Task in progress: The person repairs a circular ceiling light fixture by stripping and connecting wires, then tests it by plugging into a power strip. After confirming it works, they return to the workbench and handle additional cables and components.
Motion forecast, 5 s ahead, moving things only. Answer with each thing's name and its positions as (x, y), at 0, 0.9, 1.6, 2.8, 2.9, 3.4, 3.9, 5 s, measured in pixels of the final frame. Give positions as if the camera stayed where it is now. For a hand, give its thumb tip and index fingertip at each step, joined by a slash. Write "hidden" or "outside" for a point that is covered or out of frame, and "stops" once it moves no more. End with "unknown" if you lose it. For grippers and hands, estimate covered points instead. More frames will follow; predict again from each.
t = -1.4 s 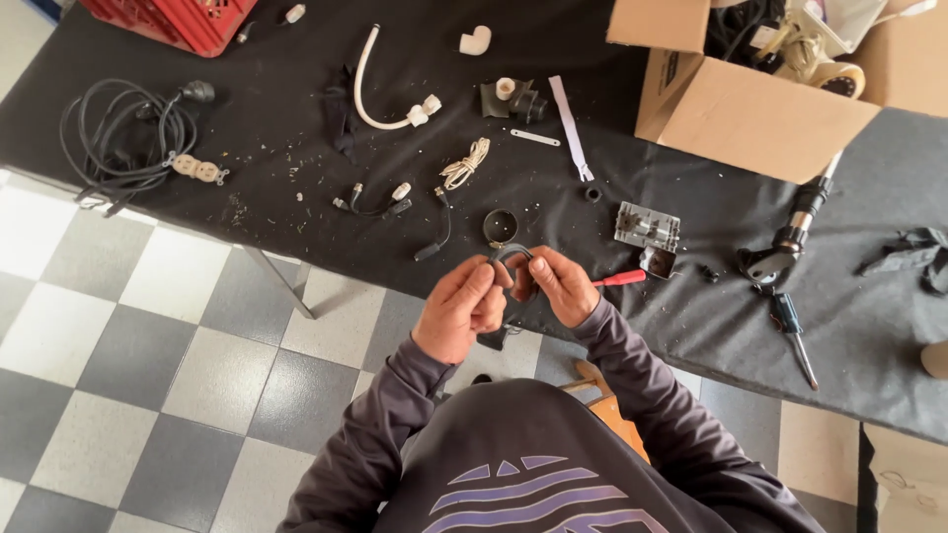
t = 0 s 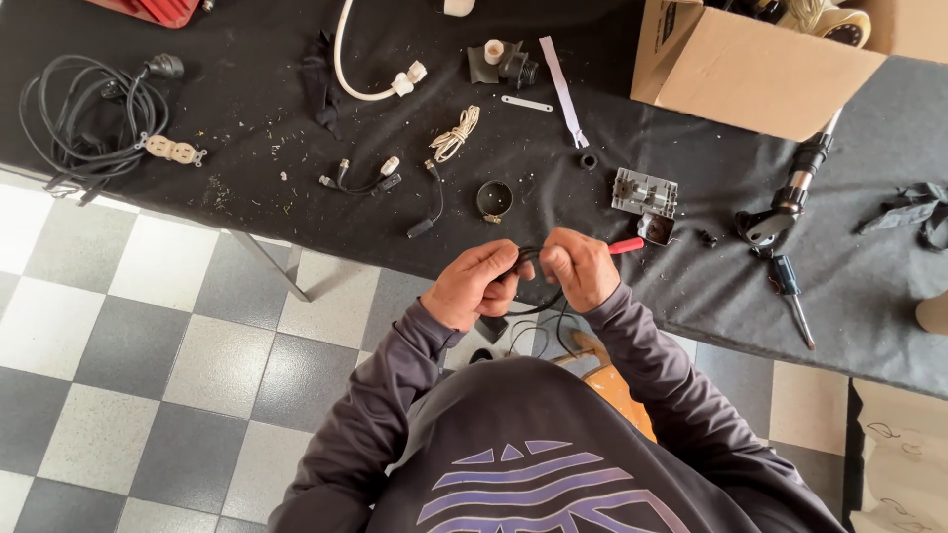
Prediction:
black cable with power adapter: (529, 269) (500, 271) (486, 241) (504, 245) (524, 258) (519, 262) (496, 253) (510, 276)
left hand: (512, 248)/(528, 271) (436, 237)/(444, 267) (436, 206)/(455, 216) (501, 244)/(511, 260) (508, 249)/(517, 270) (496, 252)/(516, 272) (456, 240)/(481, 262) (516, 280)/(498, 287)
right hand: (544, 251)/(546, 270) (522, 337)/(503, 290) (520, 290)/(491, 353) (518, 302)/(516, 289) (519, 285)/(529, 256) (543, 228)/(523, 243) (526, 299)/(515, 291) (569, 275)/(570, 267)

